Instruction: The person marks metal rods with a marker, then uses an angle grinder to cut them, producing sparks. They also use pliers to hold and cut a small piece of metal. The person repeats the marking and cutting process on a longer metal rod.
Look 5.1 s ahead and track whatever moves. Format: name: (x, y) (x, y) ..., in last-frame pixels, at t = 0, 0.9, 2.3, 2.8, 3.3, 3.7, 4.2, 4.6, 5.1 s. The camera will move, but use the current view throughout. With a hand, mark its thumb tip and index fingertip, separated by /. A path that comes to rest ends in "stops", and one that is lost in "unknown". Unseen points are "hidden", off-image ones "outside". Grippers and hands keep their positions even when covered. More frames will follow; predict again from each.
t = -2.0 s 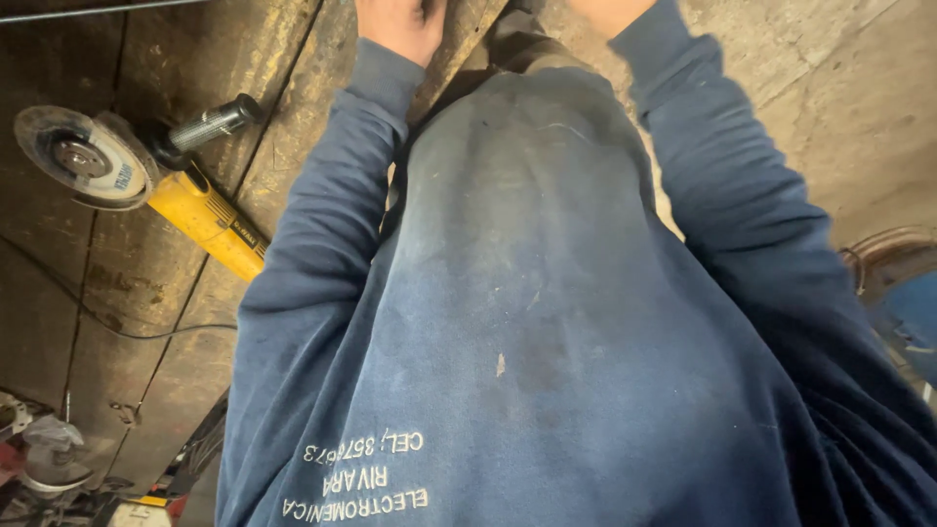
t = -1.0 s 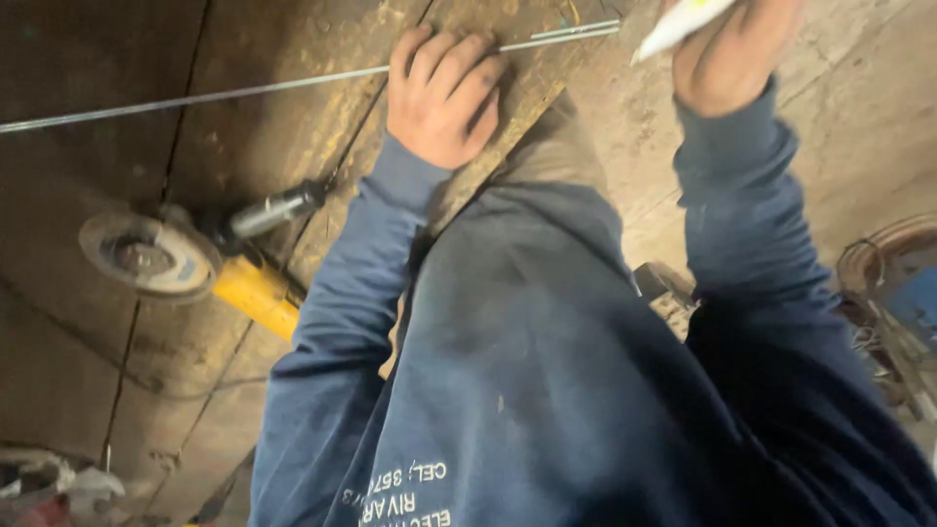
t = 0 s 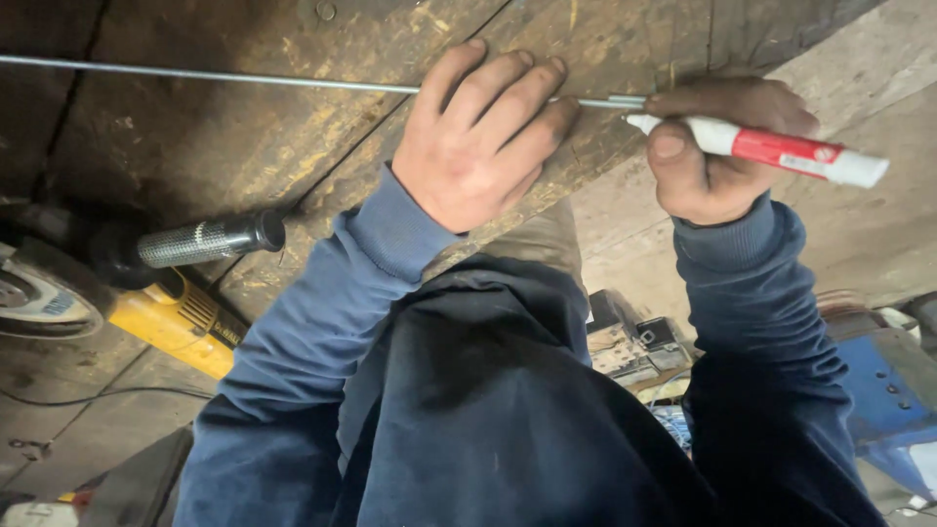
long thin metal rod: (278, 81) (393, 78) (353, 85) (301, 84) (325, 81) (325, 70) (337, 70) (361, 58) (366, 58)
short metal rod piece: (632, 100) (638, 88) (622, 96) (654, 89) (672, 95) (660, 100) (662, 105) (705, 99) (713, 99)
white and red marker pen: (758, 146) (732, 128) (715, 142) (778, 113) (765, 131) (720, 150) (726, 153) (835, 143) (822, 155)
left hand: (527, 145)/(556, 106) (527, 133)/(549, 106) (523, 133)/(546, 106) (535, 136)/(563, 110) (556, 125)/(587, 99) (561, 119)/(596, 93) (565, 121)/(600, 99) (573, 125)/(616, 96) (587, 119)/(618, 97)
right hand: (654, 139)/(668, 98) (658, 117)/(679, 95) (644, 130)/(656, 107) (720, 117)/(729, 79) (731, 102)/(755, 73) (679, 129)/(695, 110) (685, 138)/(703, 122) (795, 116)/(849, 111) (770, 107)/(817, 115)

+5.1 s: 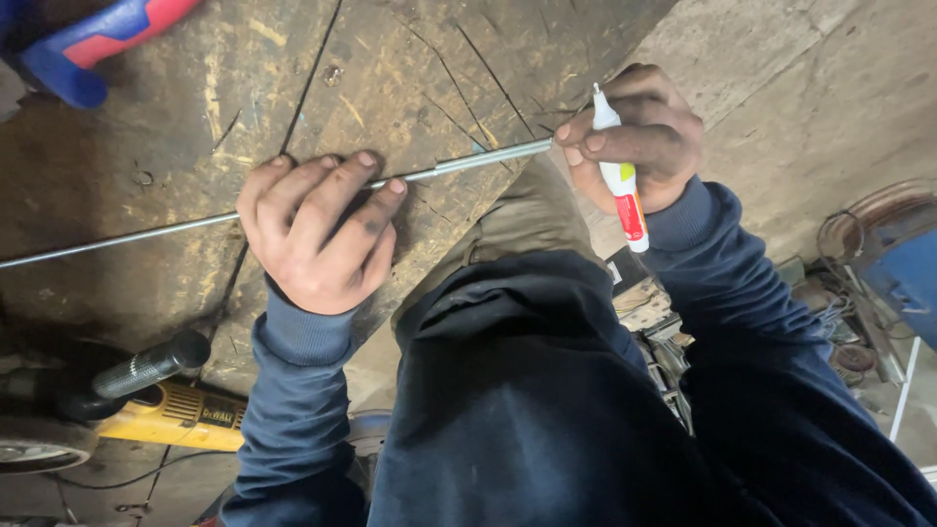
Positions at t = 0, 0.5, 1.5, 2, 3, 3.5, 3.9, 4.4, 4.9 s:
long thin metal rod: (190, 224) (184, 226) (161, 244) (146, 268) (233, 354) (285, 307) outside stops
short metal rod piece: (493, 154) (494, 155) (496, 165) (490, 170) (506, 179) hidden hidden hidden hidden
white and red marker pen: (619, 170) (619, 174) (623, 173) (585, 199) (566, 192) hidden hidden hidden hidden
yellow angle grinder: (114, 414) (114, 414) (114, 414) (114, 414) (114, 414) (114, 414) (124, 385) (235, 439) (468, 437)
left hand: (389, 209)/(397, 190) (393, 218)/(401, 192) (388, 220)/(397, 197) (389, 225)/(402, 205) (452, 275)/(459, 266) (408, 300)/(379, 288) (208, 360)/(109, 414) (292, 466)/(243, 441) (348, 408)/(335, 400)
right hand: (564, 132)/(591, 141) (564, 137)/(587, 143) (564, 164)/(600, 146) (540, 187)/(550, 174) (566, 174)/(536, 173) unknown

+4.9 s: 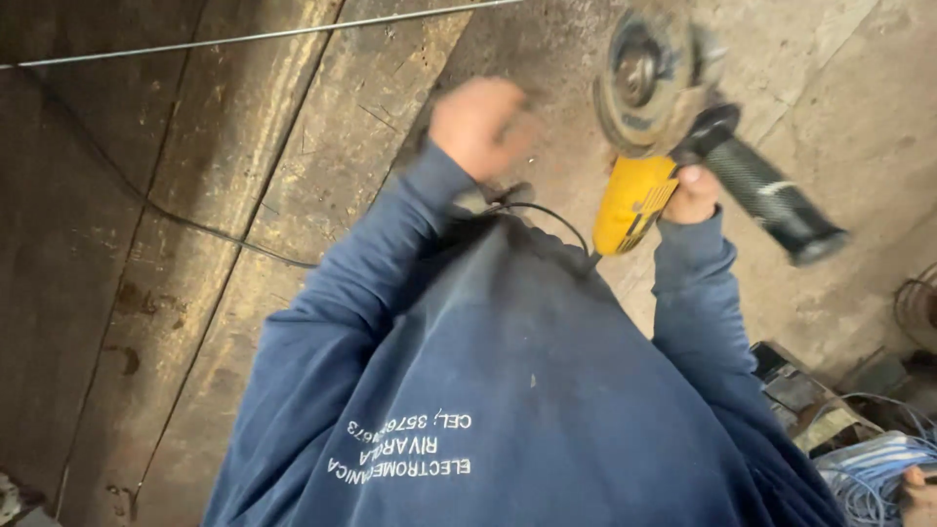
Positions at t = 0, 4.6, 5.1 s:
long thin metal rod: (249, 37) hidden (164, 84)
yellow angle grinder: (654, 146) (579, 153) (571, 151)
right hand: (693, 178)/(638, 138) (605, 152)/(595, 128) (598, 149)/(582, 130)

